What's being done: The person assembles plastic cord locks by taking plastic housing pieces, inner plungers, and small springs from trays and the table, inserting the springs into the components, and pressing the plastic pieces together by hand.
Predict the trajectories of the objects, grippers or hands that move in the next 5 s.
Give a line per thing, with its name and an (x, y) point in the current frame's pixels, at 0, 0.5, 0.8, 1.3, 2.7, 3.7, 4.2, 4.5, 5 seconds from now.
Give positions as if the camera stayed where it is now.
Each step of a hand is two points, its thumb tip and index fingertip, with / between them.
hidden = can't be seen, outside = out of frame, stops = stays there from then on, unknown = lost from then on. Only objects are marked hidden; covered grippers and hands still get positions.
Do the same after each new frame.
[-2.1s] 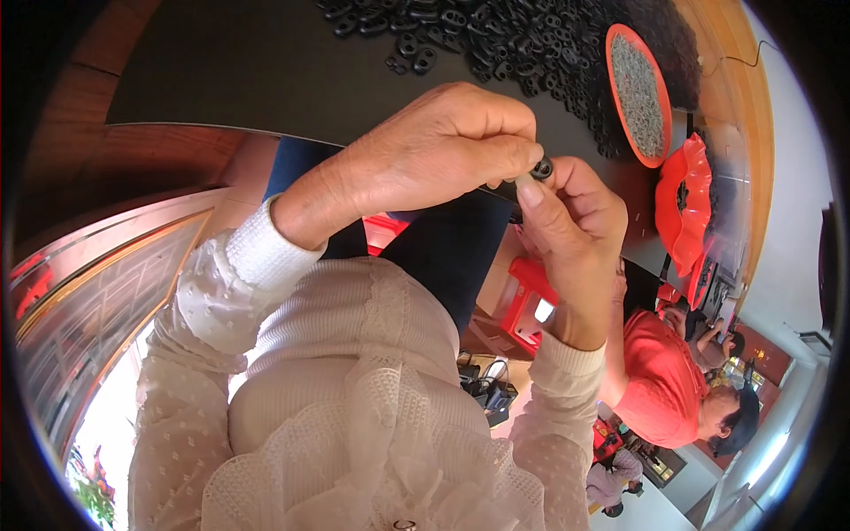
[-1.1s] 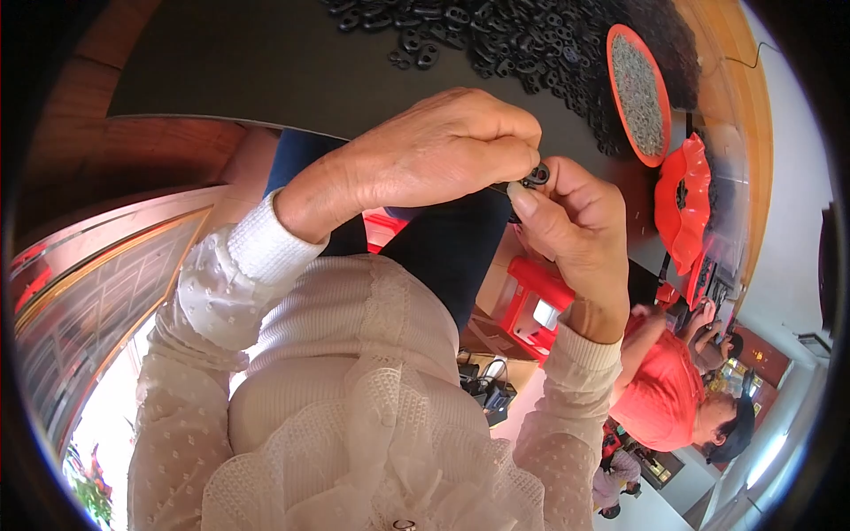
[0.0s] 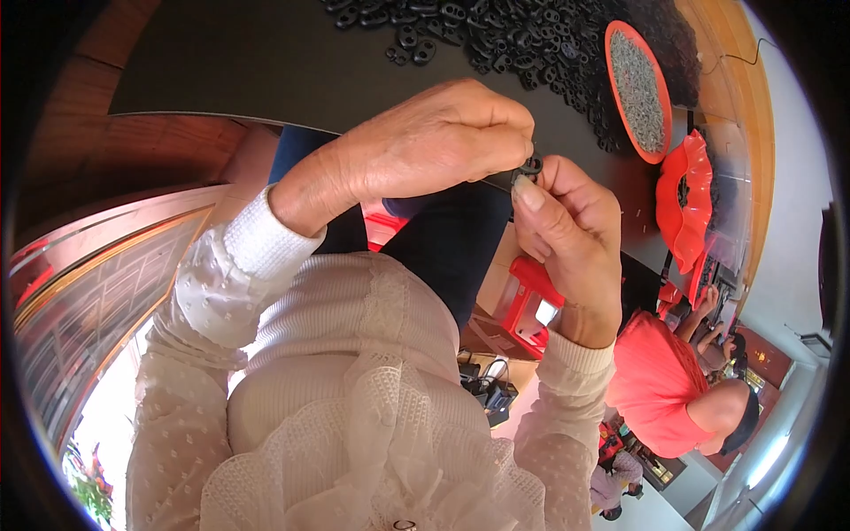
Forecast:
black plastic plunger: hidden hidden hidden hidden hidden hidden (528, 83) (523, 103) (511, 146)
left hand: (516, 149)/(480, 163) (514, 147)/(481, 161) (510, 150)/(481, 166) (514, 157)/(495, 151) (517, 156)/(463, 163) (500, 171)/(459, 169) (503, 168)/(466, 163) (515, 155)/(535, 129) (507, 182)/(516, 174)
right hand: (530, 182)/(529, 206) (506, 176)/(523, 180) (496, 190)/(536, 157) (495, 183)/(530, 155) (706, 209)/(707, 204) (537, 111)/(549, 85) (537, 88)/(548, 95) (528, 131)/(520, 152) (537, 181)/(520, 195)

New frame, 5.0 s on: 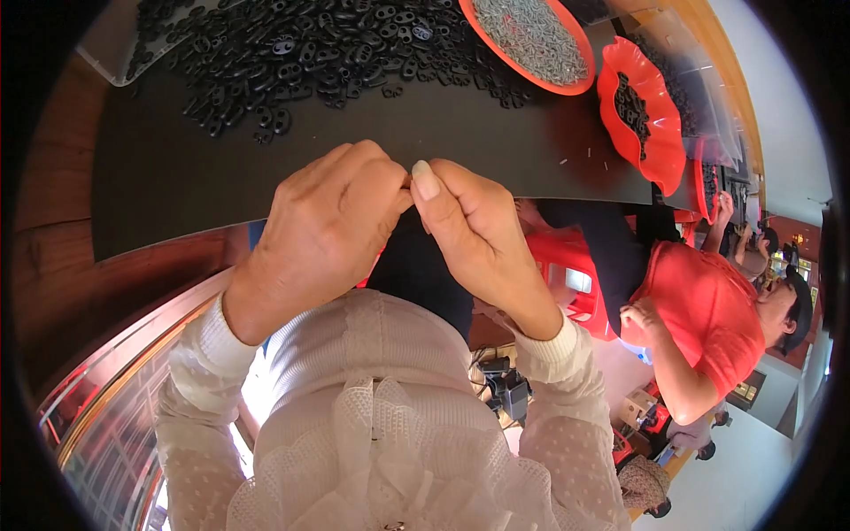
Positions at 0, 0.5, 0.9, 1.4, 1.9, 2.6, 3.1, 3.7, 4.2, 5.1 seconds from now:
black plastic plunger: (386, 162) (385, 218) (376, 196) (389, 178) (377, 135) (377, 136) (366, 120) (353, 117) (349, 118) (368, 137)
small metal spring: (563, 161) (563, 161) (532, 156) (484, 151) (428, 148) hidden hidden (335, 116) hidden hidden
left hand: (396, 197)/(390, 190) (371, 211)/(378, 216) (359, 189)/(372, 192) (374, 170)/(382, 179) (366, 132)/(371, 142) (364, 133)/(373, 140) (353, 121)/(366, 118) (338, 120)/(350, 123) (334, 118)/(346, 126) (360, 141)/(369, 153)
right hand: (413, 185)/(415, 203) (563, 183)/(574, 157) (533, 202)/(548, 162) (481, 199)/(474, 160) (462, 178)/(443, 150) (467, 148)/(472, 134) (401, 104)/(400, 97) (361, 89)/(378, 116) (351, 102)/(389, 127) (380, 125)/(389, 129)

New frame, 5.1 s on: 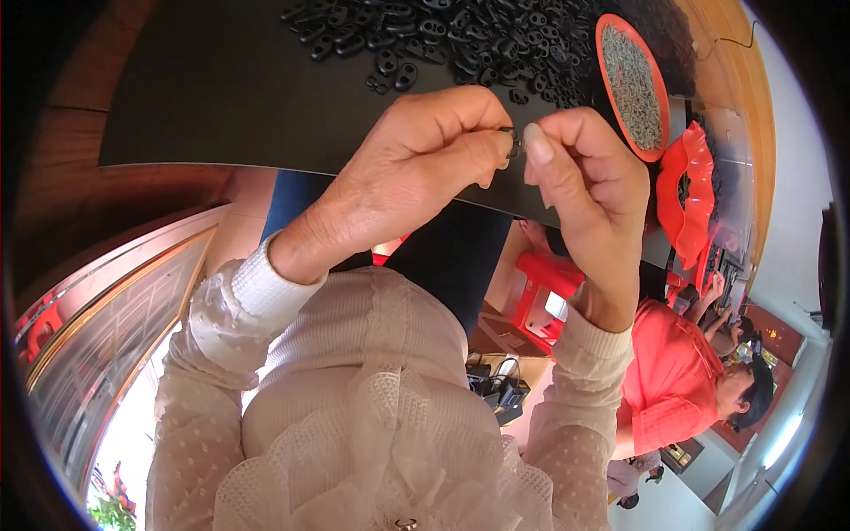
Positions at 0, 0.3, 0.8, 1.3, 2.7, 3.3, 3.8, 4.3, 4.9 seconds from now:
black plastic plunger: (511, 142) (504, 153) (511, 173) (507, 176) (504, 176) (500, 156) (499, 151) (510, 148) (517, 148)
small metal spring: hidden hidden (524, 178) (522, 186) (521, 183) (519, 159) (510, 153) (525, 146) (525, 146)
left hand: (504, 143)/(504, 157) (497, 155)/(490, 170) (499, 172)/(494, 176) (491, 177)/(486, 179) (488, 174)/(486, 177) (487, 155)/(504, 163) (491, 154)/(500, 161) (507, 145)/(506, 157) (507, 146)/(503, 162)
right hand: (532, 139)/(532, 144) (518, 159)/(524, 152) (539, 168)/(544, 163) (521, 91)/(521, 73) (515, 90)/(522, 77) (532, 122)/(524, 117) (514, 156)/(517, 158) (558, 133)/(547, 154) (541, 135)/(543, 157)

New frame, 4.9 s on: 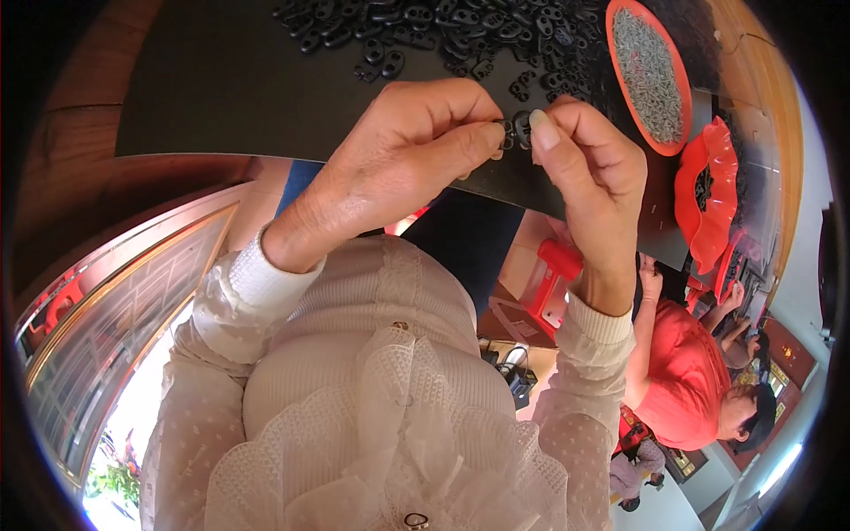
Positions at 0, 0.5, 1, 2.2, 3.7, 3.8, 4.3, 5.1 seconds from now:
black oval cord lock housing: (525, 129) (520, 124) (514, 128) (503, 154) (490, 189) (488, 191) (484, 185) (494, 174)
left hand: (494, 132)/(492, 148) (499, 127)/(500, 145) (496, 128)/(498, 150) (495, 140)/(486, 163) (479, 170)/(451, 179) (477, 171)/(453, 179) (473, 167)/(438, 175) (470, 162)/(445, 179)
right hand: (531, 121)/(536, 145) (533, 117)/(529, 141) (523, 123)/(525, 140) (485, 179)/(518, 169) (464, 200)/(512, 191) (462, 200)/(511, 190) (460, 198)/(507, 191) outside

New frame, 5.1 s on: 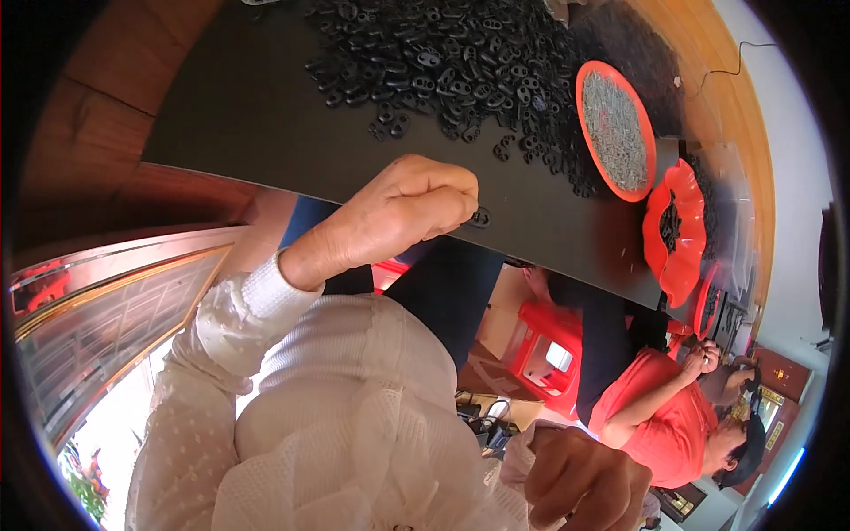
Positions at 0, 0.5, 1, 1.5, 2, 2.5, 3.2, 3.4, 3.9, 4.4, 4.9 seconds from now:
black oval cord lock housing: (478, 218) (483, 220) (471, 227) (470, 234) (480, 230) hidden hidden hidden hidden hidden hidden
black plastic plunger: (503, 149) (503, 149) (503, 149) (503, 149) (503, 149) (503, 149) (503, 149) hidden hidden hidden (476, 234)
left hand: (459, 207)/(438, 222) (461, 210)/(444, 227) (453, 209)/(421, 223) (455, 213)/(431, 225) (463, 212)/(423, 224) (476, 218)/(423, 218) (477, 232)/(429, 227) (474, 231)/(425, 226) (473, 232)/(422, 235) (471, 227)/(423, 230) (460, 202)/(418, 225)
right hand: outside (567, 530)/(545, 523) (442, 242)/(480, 222) (497, 228)/(504, 213) (513, 231)/(507, 242) (706, 247)/(690, 251) (511, 219)/(515, 208) (509, 117)/(520, 100) (521, 119)/(527, 107) (477, 212)/(492, 171) (475, 249)/(484, 233)

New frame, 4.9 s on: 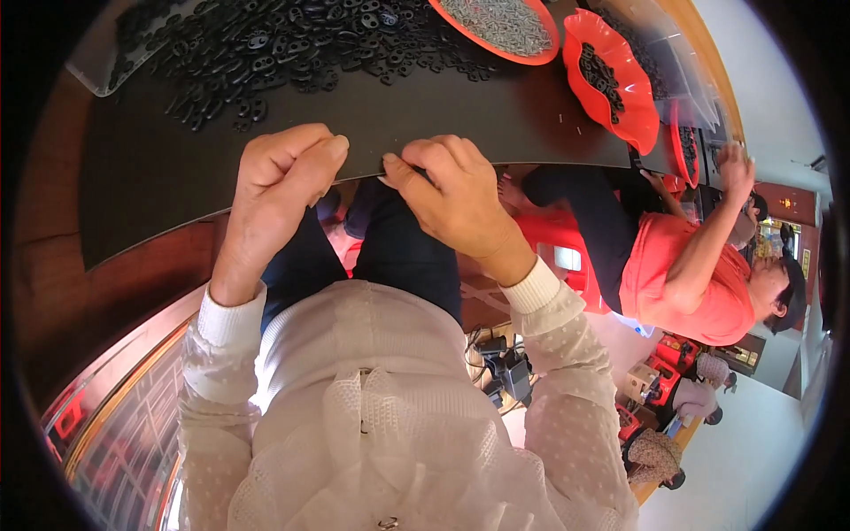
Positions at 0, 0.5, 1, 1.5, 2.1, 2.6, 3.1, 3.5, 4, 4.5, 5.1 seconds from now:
black plastic plunger: (385, 166) (418, 134) (377, 203) (376, 214) (376, 224) (374, 223) (364, 211) (361, 157) (354, 137) (324, 102) (342, 117)
small metal spring: (560, 118) (560, 118) (560, 118) (560, 118) (560, 118) (560, 118) hidden hidden hidden hidden (362, 111)
left hand: (340, 141)/(313, 185) (376, 155)/(364, 163) (362, 183)/(357, 219) (373, 222)/(380, 224) (363, 223)/(360, 235) (358, 225)/(357, 236) (347, 214)/(345, 224) (345, 163)/(348, 173) (334, 136)/(356, 131) (311, 102)/(360, 89) (336, 126)/(344, 136)
right hand: (396, 181)/(394, 161) (426, 135)/(423, 127) (382, 211)/(396, 184) (405, 229)/(419, 217) (571, 132)/(577, 120) (559, 131)/(562, 115) (551, 110)/(557, 112) (528, 111)/(530, 104) (377, 124)/(392, 115) (378, 103)/(371, 89) (364, 98)/(381, 103)

